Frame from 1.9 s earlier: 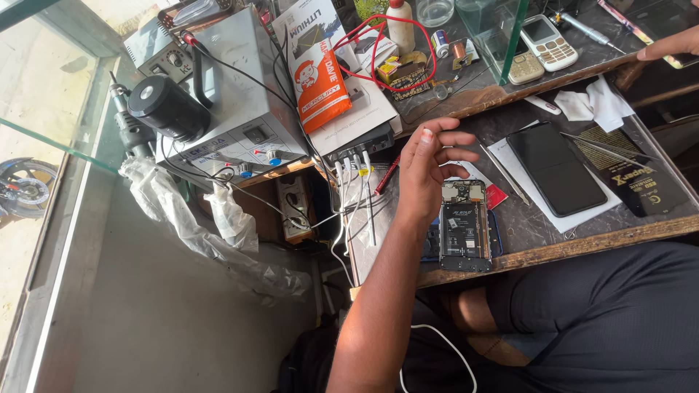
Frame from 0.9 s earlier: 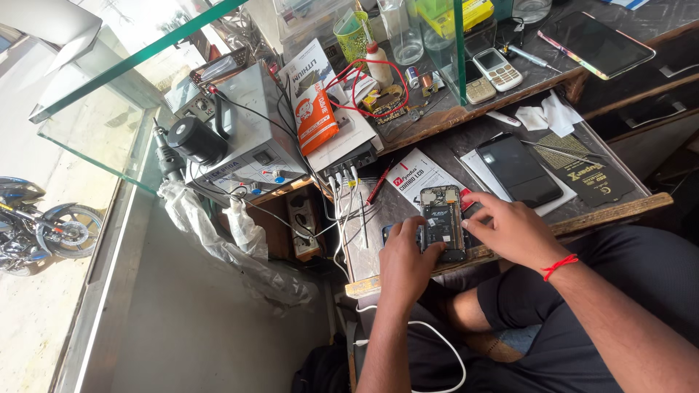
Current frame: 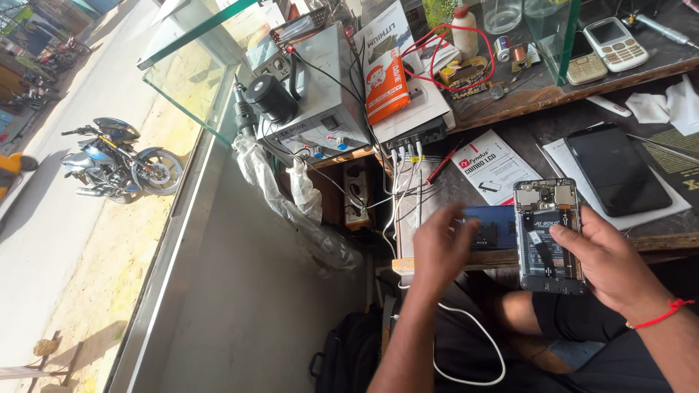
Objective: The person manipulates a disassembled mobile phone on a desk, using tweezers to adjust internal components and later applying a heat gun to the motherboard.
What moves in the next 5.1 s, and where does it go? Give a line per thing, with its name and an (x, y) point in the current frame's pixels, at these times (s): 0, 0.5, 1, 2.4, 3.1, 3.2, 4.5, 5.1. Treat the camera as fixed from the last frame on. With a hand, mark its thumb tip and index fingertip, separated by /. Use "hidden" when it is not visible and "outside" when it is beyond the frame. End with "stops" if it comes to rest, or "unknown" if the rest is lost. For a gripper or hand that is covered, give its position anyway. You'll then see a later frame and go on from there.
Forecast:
opened smartphone body with exposed battery: (548, 236) (548, 243) (550, 249) (536, 255) stops
red precision screwdriver: (441, 165) (450, 162) (473, 180) hidden (530, 208) (529, 208) (520, 206) (517, 201)
phone motherboard: (545, 196) (541, 205) (541, 209) (531, 214) (527, 218) stops
left hand: (476, 222)/(463, 204) (444, 185)/(445, 177) (468, 177)/(461, 176) (545, 205)/(528, 201) (544, 209)/(536, 200) (534, 208)/(522, 200) (532, 209)/(523, 196) (533, 206)/(522, 189)
right hand: (555, 229)/(539, 209) (553, 237)/(538, 218) (553, 241)/(540, 216) (539, 244)/(542, 210) (542, 247)/(540, 223) (544, 248)/(542, 222) (542, 247)/(540, 221) (542, 247)/(537, 217)

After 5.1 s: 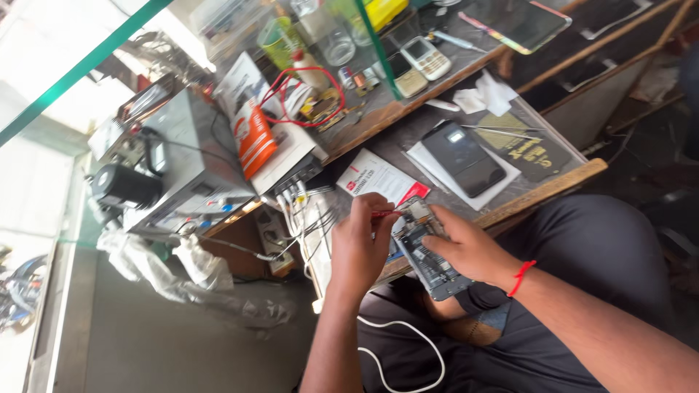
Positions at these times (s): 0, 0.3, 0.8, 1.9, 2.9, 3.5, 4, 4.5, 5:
opened smartphone body with exposed battery: (429, 250) (425, 243) (402, 249) (409, 256) (413, 259) (414, 261) (416, 264) stops
red precision screwdriver: (383, 214) (358, 222) (340, 235) (332, 242) (353, 243) (346, 247) (355, 243) stops
phone motherboard: (411, 218) (408, 211) (384, 213) (388, 226) (394, 226) (395, 228) (396, 232) stops
left hand: (395, 214)/(380, 203) (367, 219)/(346, 210) (354, 232)/(337, 227) (324, 242)/(310, 235) (351, 245)/(341, 242) (343, 245)/(332, 243) (354, 244)/(343, 239) stops
right hand: (425, 242)/(414, 216) (415, 243)/(410, 221) (396, 246)/(385, 228) (399, 257)/(387, 233) (401, 252)/(394, 218) (404, 252)/(399, 209) (402, 255)/(392, 222) (406, 244)/(394, 220) (404, 244)/(392, 220)

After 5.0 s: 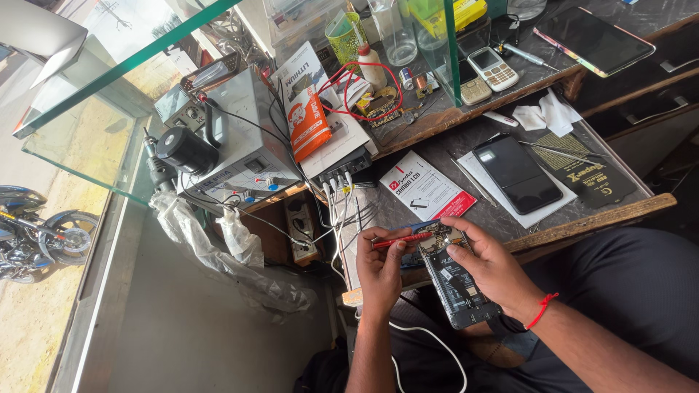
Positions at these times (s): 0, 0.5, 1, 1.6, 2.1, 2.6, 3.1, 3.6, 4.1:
opened smartphone body with exposed battery: (457, 274) (460, 272) (463, 280) (457, 272) (458, 271) (458, 272) (461, 279) (480, 296) (488, 302)
red precision screwdriver: (402, 240) (373, 237) (437, 241) (385, 238) (397, 254) (408, 275) (408, 270) (446, 269) hidden
phone motherboard: (440, 239) (443, 236) (451, 240) (442, 236) (441, 236) (444, 237) (445, 242) (456, 259) (457, 268)
left hand: (399, 240)/(389, 232) (388, 234)/(393, 229) (440, 241)/(440, 225) (396, 243)/(388, 240) (419, 251)/(410, 239) (439, 271)/(426, 251) (427, 262)/(424, 253) (443, 272)/(452, 251) (437, 274)/(453, 259)
right hand: (449, 249)/(439, 223) (451, 251)/(450, 210) (450, 259)/(449, 215) (450, 251)/(450, 210) (449, 252)/(439, 229) (453, 253)/(445, 225) (452, 269)/(440, 233) (454, 287)/(436, 247) (460, 292)/(436, 247)

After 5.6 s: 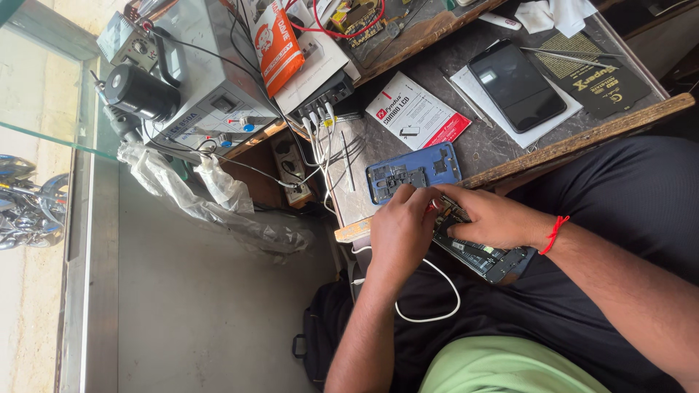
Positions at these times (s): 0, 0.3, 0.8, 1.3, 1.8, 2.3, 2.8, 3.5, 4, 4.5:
opened smartphone body with exposed battery: (481, 240) (482, 242) (481, 243) (482, 241) (474, 238) (473, 238) (471, 240) (459, 116) (415, 123) (416, 122)
red precision screwdriver: (436, 204) (437, 209) (433, 207) (433, 209) (439, 210) (424, 205) (409, 205) (356, 224) (363, 217) (382, 201)
phone motherboard: (448, 212) (451, 211) (448, 210) (448, 207) (449, 200) (443, 197) (433, 206) (391, 237) (405, 230) (421, 219)
left hand: (436, 209)/(436, 197) (437, 211)/(439, 197) (440, 210)/(434, 203) (439, 216)/(431, 205) (442, 214)/(433, 203) (434, 211)/(430, 192) (414, 206)/(417, 189) (388, 217)/(385, 212) (397, 210)/(392, 208) (420, 196)/(410, 189)
right hand: (451, 235)/(431, 189) (448, 234)/(432, 192) (450, 238)/(433, 195) (447, 234)/(426, 190) (446, 228)/(425, 180) (445, 225)/(425, 170) (437, 218)/(434, 204) (439, 103)/(441, 65) (419, 112)/(417, 87) (436, 178)/(425, 178)

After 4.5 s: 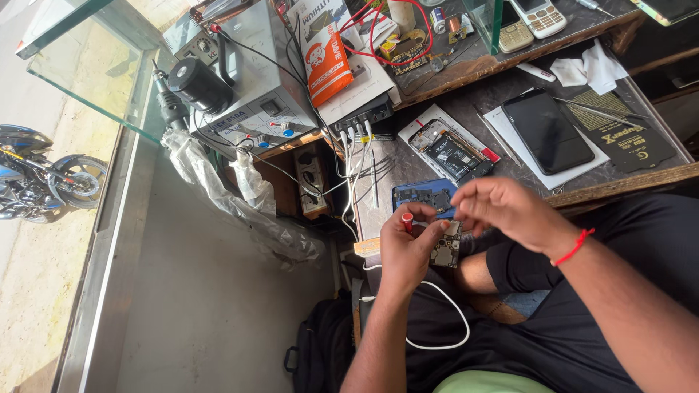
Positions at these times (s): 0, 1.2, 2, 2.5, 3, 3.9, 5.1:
red precision screwdriver: (407, 221) (425, 205) (423, 211) (424, 211) (421, 210) (409, 212) (406, 212)
phone motherboard: (444, 243) (474, 191) (476, 195) (477, 198) (467, 204) (472, 197) (460, 203)
left hand: (446, 221)/(437, 213) (453, 205)/(455, 215) (458, 213)/(461, 207) (454, 210)/(458, 207) (451, 207)/(455, 212) (446, 211)/(447, 209) (440, 207)/(439, 208)
right hand: (464, 205)/(452, 204) (487, 198)/(481, 176) (486, 200)/(480, 182) (488, 206)/(487, 186) (482, 223)/(486, 190) (484, 216)/(489, 176) (485, 206)/(478, 203)

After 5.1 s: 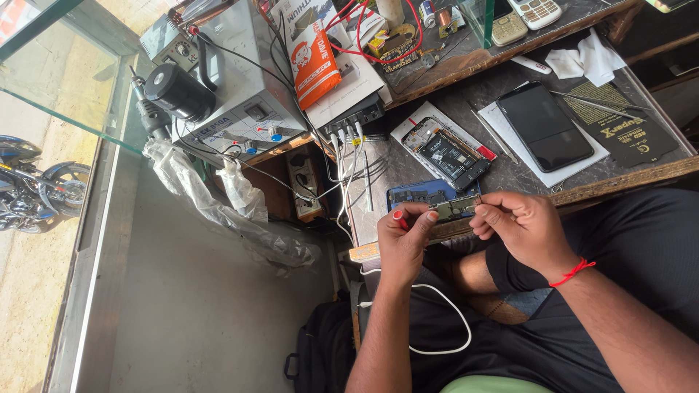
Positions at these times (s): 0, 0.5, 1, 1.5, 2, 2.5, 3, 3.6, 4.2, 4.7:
red precision screwdriver: (400, 219) (405, 217) (413, 219) (410, 219) (408, 219) (406, 220) (408, 220) (408, 220) (436, 278) (452, 292)
phone motherboard: (454, 209) (460, 210) (458, 212) (453, 218) (457, 214) (459, 211) (464, 214) (462, 214) (469, 256) (479, 263)
left hand: (434, 213)/(433, 214) (437, 212)/(439, 215) (442, 217)/(448, 223) (440, 226)/(445, 222) (437, 222)/(441, 229) (435, 221)/(439, 231) (439, 222)/(441, 231) (438, 222)/(440, 232) (463, 267)/(478, 280) (480, 277)/(489, 293)
right hand: (480, 211)/(472, 208) (488, 202)/(478, 209) (486, 206)/(477, 213) (479, 213)/(469, 218) (486, 210)/(476, 216) (487, 210)/(482, 222) (492, 207)/(470, 204) (494, 205)/(471, 204) (487, 247)/(465, 223) (506, 256)/(472, 235)

